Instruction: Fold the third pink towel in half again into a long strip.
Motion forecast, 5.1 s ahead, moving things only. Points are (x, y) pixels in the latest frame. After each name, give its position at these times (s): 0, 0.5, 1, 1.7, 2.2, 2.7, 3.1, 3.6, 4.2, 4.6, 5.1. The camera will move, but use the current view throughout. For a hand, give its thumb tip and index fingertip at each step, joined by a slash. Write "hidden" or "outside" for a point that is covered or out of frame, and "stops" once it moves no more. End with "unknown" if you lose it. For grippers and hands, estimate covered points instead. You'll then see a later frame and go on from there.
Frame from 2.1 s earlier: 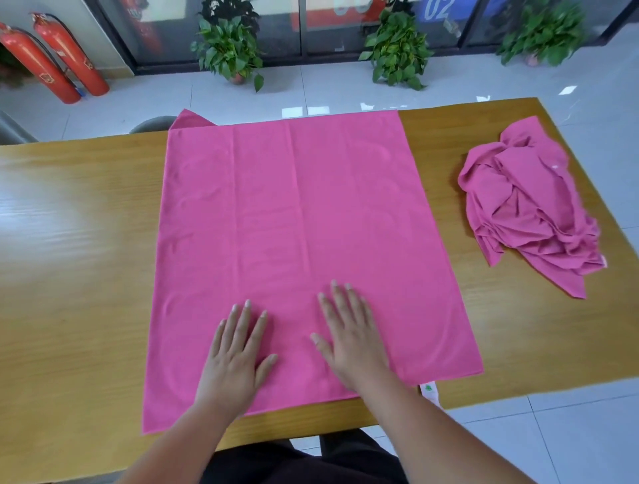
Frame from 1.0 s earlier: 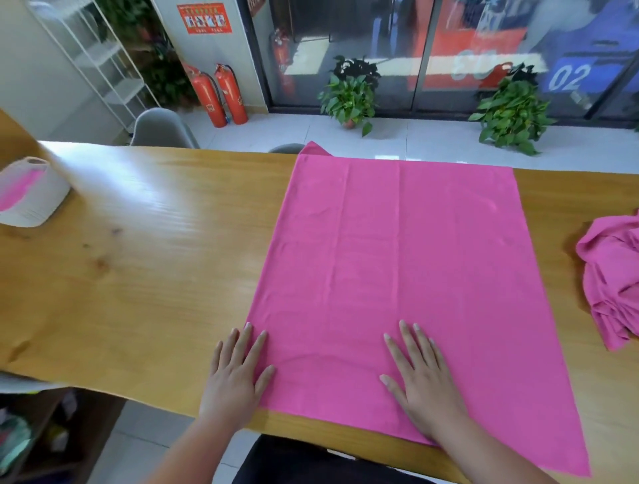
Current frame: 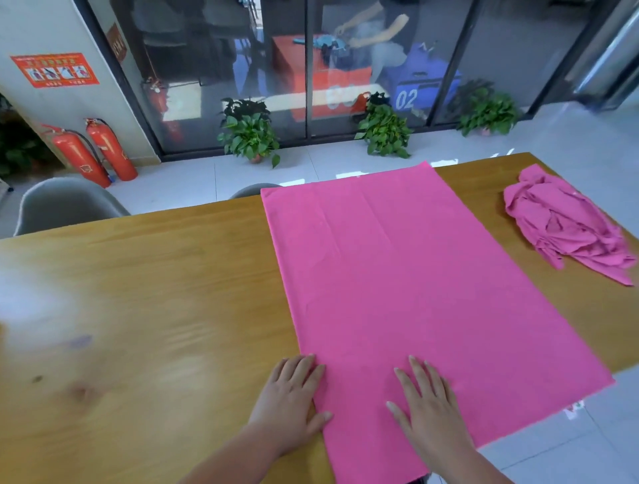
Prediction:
pink towel with hanging loop: (404, 289) (404, 289) (404, 289) (401, 293) (389, 305) (385, 310) (408, 308) (420, 301) (409, 290) (403, 285) (412, 284)
left hand: (331, 417)/(319, 375) (293, 363)/(294, 326) (285, 342)/(290, 317) (299, 280)/(286, 253) (274, 293)/(266, 272) (278, 262)/(271, 248) (351, 213)/(333, 204) (435, 188)/(408, 179) (484, 230)/(456, 218) (458, 339)/(446, 321) (475, 399)/(465, 374)
right hand: (390, 399)/(400, 369) (316, 408)/(327, 362) (300, 388)/(314, 359) (323, 371)/(316, 357) (320, 393)/(302, 371) (312, 378)/(327, 343) (398, 326)/(415, 296) (490, 292)/(492, 267) (521, 277)/(505, 283) (523, 320)/(517, 307) (502, 379)/(500, 355)

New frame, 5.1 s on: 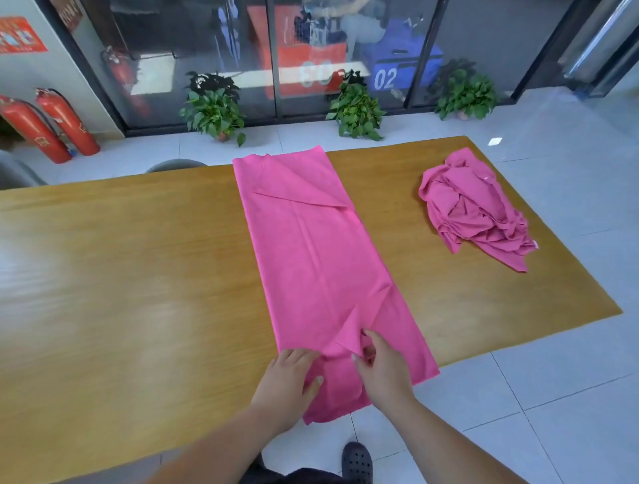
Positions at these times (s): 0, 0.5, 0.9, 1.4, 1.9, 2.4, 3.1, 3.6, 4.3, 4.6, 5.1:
pink towel with hanging loop: (319, 264) (337, 277) (342, 282) (343, 282) (341, 279) (340, 285) (349, 273) (346, 301) (348, 349) (350, 344) (347, 336)
left hand: (319, 373)/(321, 350) (344, 424)/(319, 383) (299, 435)/(302, 395) (310, 422)/(291, 421) (303, 420)/(292, 420) (292, 435)/(297, 411) (281, 371)/(274, 339) (278, 407)/(275, 375) outside/(287, 482) (326, 427)/(314, 379) (336, 405)/(314, 363)
right hand: (352, 356)/(358, 334) (429, 353)/(420, 360) (442, 354)/(433, 366) (436, 365)/(440, 377) (437, 364)/(441, 362) (436, 375)/(420, 357) (447, 329)/(437, 300) (446, 365)/(435, 337) (460, 470)/(439, 445) (401, 402)/(386, 365) (388, 395)/(383, 358)

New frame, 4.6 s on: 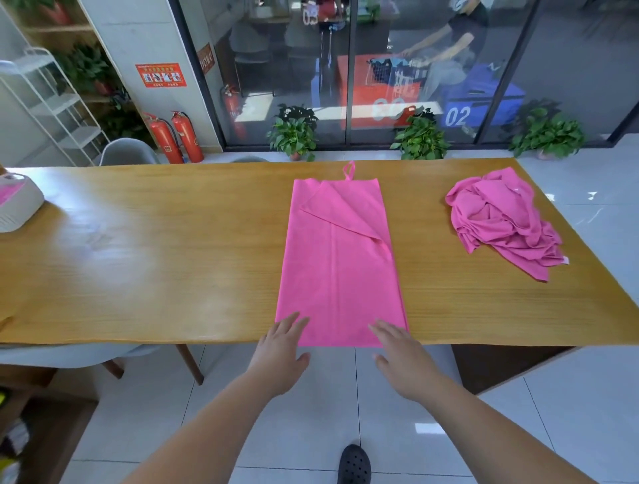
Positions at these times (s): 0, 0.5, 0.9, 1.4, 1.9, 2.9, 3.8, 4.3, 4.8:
pink towel with hanging loop: (340, 291) (341, 288) (342, 297) (341, 291) (337, 287) (342, 269) (340, 268) (341, 255) (340, 234)
left hand: (307, 351)/(306, 312) (321, 341)/(311, 306) (317, 338)/(309, 307) (311, 302)/(306, 278) (300, 277)/(297, 256) (325, 251)/(318, 234) (300, 213)/(291, 207) (302, 204)/(295, 206) (299, 184)/(293, 189)
right hand: (377, 352)/(371, 320) (367, 343)/(373, 321) (370, 352)/(376, 330) (350, 300)/(356, 297) (332, 270)/(336, 250) (372, 234)/(375, 217) (379, 214)/(388, 205) (375, 203)/(378, 202) (383, 187)/(385, 186)

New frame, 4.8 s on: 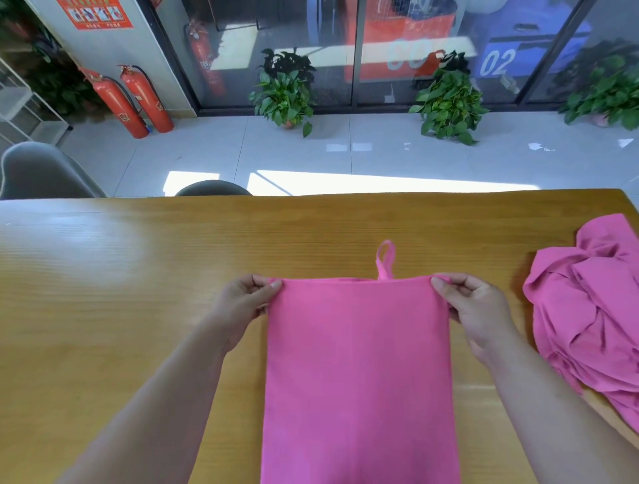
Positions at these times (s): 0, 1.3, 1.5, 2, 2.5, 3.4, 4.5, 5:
pink towel with hanging loop: (359, 424) (355, 434) (354, 440) (358, 432) (355, 398) (353, 364) stops
left hand: (285, 287)/(275, 292) (337, 353)/(319, 314) (333, 433)/(322, 381) (340, 454)/(328, 399) (320, 392)/(308, 349) outside/(303, 428) outside/(333, 473) outside/(295, 475)
right hand: (431, 289)/(433, 285) (371, 339)/(389, 306) (358, 426)/(364, 378) (348, 441)/(360, 393) (369, 392)/(380, 351) (368, 482)/(381, 430) outside/(369, 468) outside

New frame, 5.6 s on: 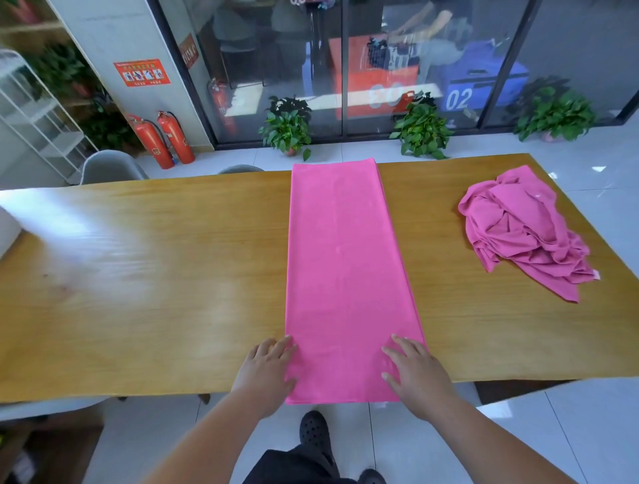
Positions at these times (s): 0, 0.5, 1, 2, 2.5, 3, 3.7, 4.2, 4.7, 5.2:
pink towel with hanging loop: (344, 269) (344, 269) (344, 269) (345, 265) (326, 273) (343, 268) (360, 270) stops
left hand: (297, 372)/(296, 337) (270, 315)/(273, 292) (256, 270)/(260, 255) (292, 235)/(296, 221) (275, 229)/(275, 221) (308, 201)/(309, 193) (348, 256)/(351, 238) (325, 325)/(328, 315) (358, 353)/(350, 352) (355, 404)/(346, 377)
right hand: (383, 369)/(384, 343) (320, 324)/(329, 295) (274, 306)/(295, 285) (304, 303)/(301, 273) (267, 294)/(278, 276) (317, 274)/(327, 257) (387, 297)/(391, 289) (395, 335)/(393, 329) (411, 356)/(405, 349) (411, 372)/(402, 357)

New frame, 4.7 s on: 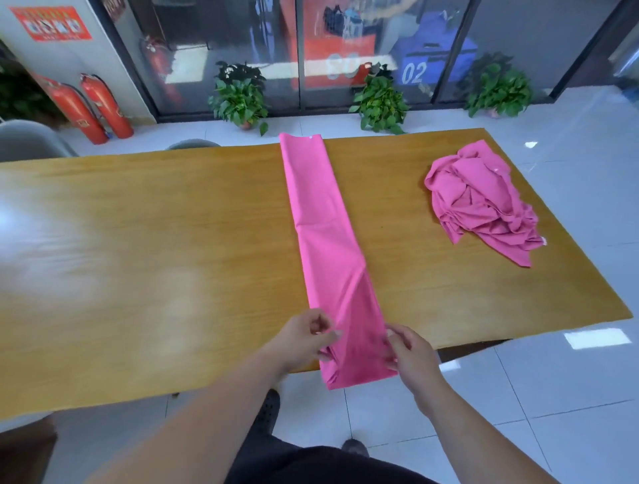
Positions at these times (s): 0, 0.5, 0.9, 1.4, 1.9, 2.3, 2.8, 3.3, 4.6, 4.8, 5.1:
pink towel with hanging loop: (329, 245) (337, 252) (336, 254) (334, 254) (335, 256) (336, 259) (339, 269) (341, 261) (341, 289) (339, 286) (341, 296)
left hand: (340, 334)/(331, 334) (338, 383)/(328, 358) (333, 387)/(317, 370) (337, 388)/(317, 369) (330, 378)/(320, 373) (329, 384)/(332, 355) (329, 405)/(335, 371) (333, 347)/(325, 316) (316, 392)/(326, 359) (329, 388)/(331, 346) (329, 378)/(331, 341)
right hand: (390, 332)/(384, 325) (391, 347)/(383, 334) (399, 354)/(386, 342) (403, 361)/(394, 351) (395, 365)/(398, 359) (400, 371)/(383, 346) (403, 383)/(386, 347) (406, 334)/(400, 305) (396, 378)/(374, 352) (373, 378)/(364, 343) (360, 369)/(356, 337)

